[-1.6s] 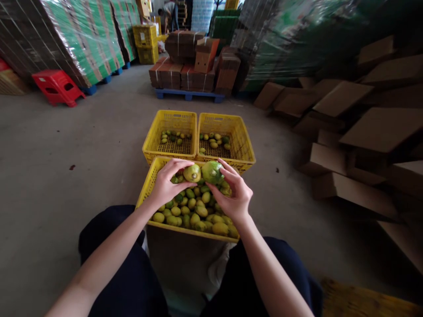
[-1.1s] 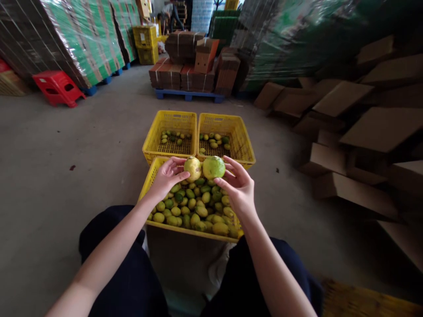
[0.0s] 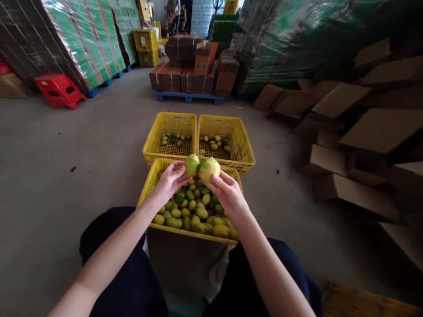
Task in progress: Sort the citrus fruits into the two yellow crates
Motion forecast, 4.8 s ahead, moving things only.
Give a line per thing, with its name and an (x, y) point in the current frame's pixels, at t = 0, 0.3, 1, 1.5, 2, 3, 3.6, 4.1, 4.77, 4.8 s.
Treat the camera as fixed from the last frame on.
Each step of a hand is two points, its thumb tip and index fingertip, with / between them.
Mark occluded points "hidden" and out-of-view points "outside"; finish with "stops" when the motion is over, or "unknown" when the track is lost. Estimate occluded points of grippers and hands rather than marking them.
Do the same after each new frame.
small yellow-green lemon: (191, 165) (189, 163) (189, 166) (188, 167) (187, 165) (192, 164) (194, 173) (191, 170) (184, 182) (184, 182)
round half-green, half-yellow lemon: (209, 170) (207, 170) (206, 173) (205, 172) (203, 172) (207, 170) (215, 176) (216, 180) (214, 191) (214, 191)
left hand: (186, 167)/(184, 165) (182, 164)/(184, 160) (190, 167)/(192, 162) (182, 166)/(185, 162) (188, 170)/(187, 161) (185, 167)/(187, 157) (195, 181)/(197, 163) (192, 174)/(193, 162) (180, 175)/(186, 167) (180, 175)/(186, 167)
right hand: (213, 174)/(209, 167) (215, 175)/(212, 169) (211, 176)/(205, 170) (213, 175)/(209, 172) (211, 174)/(206, 168) (218, 172)/(212, 166) (206, 183)/(221, 170) (216, 175)/(217, 163) (220, 174)/(213, 173) (220, 174)/(213, 173)

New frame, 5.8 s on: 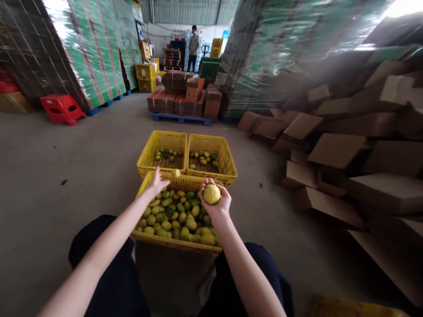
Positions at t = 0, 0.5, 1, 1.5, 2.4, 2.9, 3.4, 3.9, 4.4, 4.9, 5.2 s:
round half-green, half-yellow lemon: (211, 194) (199, 201) hidden hidden (201, 166) stops
large oval yellow-green lemon: hidden hidden hidden hidden hidden (181, 188) (151, 168) (147, 170) (149, 171) (149, 167) (168, 172)
small yellow lemon: hidden hidden hidden hidden hidden hidden hidden hidden hidden (178, 184) (190, 175)
right hand: (215, 185)/(213, 179) (198, 192)/(195, 192) unknown

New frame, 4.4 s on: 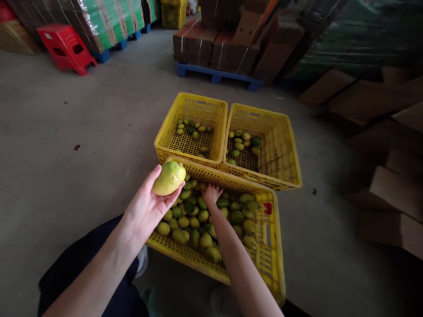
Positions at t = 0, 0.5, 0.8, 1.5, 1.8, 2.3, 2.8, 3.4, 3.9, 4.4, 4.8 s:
large oval yellow-green lemon: (169, 178) (170, 172) (211, 207) (251, 245) (249, 244) (253, 249) (246, 235) (230, 237) (222, 222) (220, 215) (228, 226)
small yellow lemon: hidden (209, 189) (261, 221) (311, 259) (313, 266) (312, 267) (305, 259) (277, 255) (251, 234) (247, 226) (239, 230)
left hand: (163, 167)/(170, 167) (162, 160)/(177, 164) (211, 199)/(220, 196) (258, 283)/(256, 217) (252, 272)/(253, 222) (263, 282)/(255, 222) (260, 269)/(246, 213) (245, 231)/(240, 212) (228, 200)/(230, 211) (225, 197)/(226, 207) (243, 220)/(231, 204)
right hand: (202, 191)/(206, 187) (208, 192)/(207, 193) (271, 235)/(251, 216) (315, 289)/(297, 236) (295, 285)/(330, 251) (292, 283)/(331, 253) (286, 275)/(317, 239) (285, 260)/(273, 222) (258, 224)/(250, 220) (252, 225)/(246, 213) (241, 219)/(222, 210)

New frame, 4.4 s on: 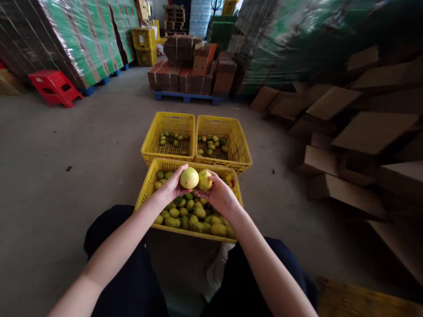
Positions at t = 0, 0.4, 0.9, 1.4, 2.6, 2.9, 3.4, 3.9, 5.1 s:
large oval yellow-green lemon: (189, 178) (193, 181) (212, 184) (221, 176) (219, 178) (218, 178) (207, 187) (207, 187) (204, 182)
small yellow lemon: (205, 180) (200, 182) (194, 184) (191, 168) (197, 178) (196, 178) (189, 179) (190, 181) (190, 174)
left hand: (189, 165)/(193, 173) (198, 171)/(195, 170) (198, 176)/(194, 169) (197, 178)/(194, 161) (196, 182)/(206, 166) (196, 185)/(204, 167) (191, 164)/(192, 181) (192, 166)/(191, 179) (195, 168)/(194, 169)
right hand: (206, 177)/(204, 173) (200, 175)/(191, 176) (220, 172)/(201, 174) (228, 170)/(214, 167) (217, 184)/(221, 172) (215, 186)/(221, 173) (207, 171)/(198, 187) (205, 173)/(200, 190) (209, 174)/(205, 173)

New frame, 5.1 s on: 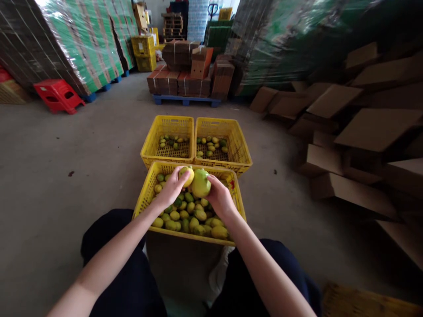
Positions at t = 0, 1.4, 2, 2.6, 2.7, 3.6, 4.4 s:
large oval yellow-green lemon: (200, 183) (207, 187) (207, 184) (205, 184) (206, 185) (208, 178) (211, 176)
small yellow lemon: (186, 176) (176, 178) (183, 176) (182, 175) (183, 176) hidden (189, 174)
left hand: (191, 170)/(191, 170) (177, 168)/(187, 170) stops
right hand: (205, 175)/(202, 175) (210, 174)/(206, 176) (211, 176)/(204, 176) (210, 177)/(201, 178) (209, 177)/(201, 179) (211, 174)/(213, 165) (206, 183)/(216, 171)

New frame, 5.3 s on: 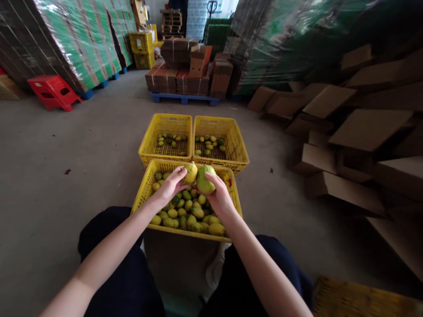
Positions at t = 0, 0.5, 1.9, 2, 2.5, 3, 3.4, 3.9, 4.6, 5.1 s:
large oval yellow-green lemon: (206, 180) (207, 181) (206, 180) (206, 180) (207, 176) (211, 174) (211, 173) (206, 174) (208, 177) (211, 183)
left hand: (190, 168)/(192, 169) (184, 168)/(187, 169) (183, 167)/(192, 177) (183, 168)/(192, 178) (189, 170)/(181, 160) (194, 184)/(190, 165) (189, 173)/(186, 158) (189, 171)/(188, 161) (187, 167)/(187, 164) (189, 169)/(193, 171)
right hand: (207, 172)/(204, 172) (210, 170)/(206, 171) (210, 169)/(193, 177) (211, 169)/(193, 177) (209, 170)/(204, 170) (207, 179)/(217, 166) (204, 179)/(217, 162) (210, 172)/(210, 167) (211, 170)/(208, 169) (213, 168)/(205, 174)

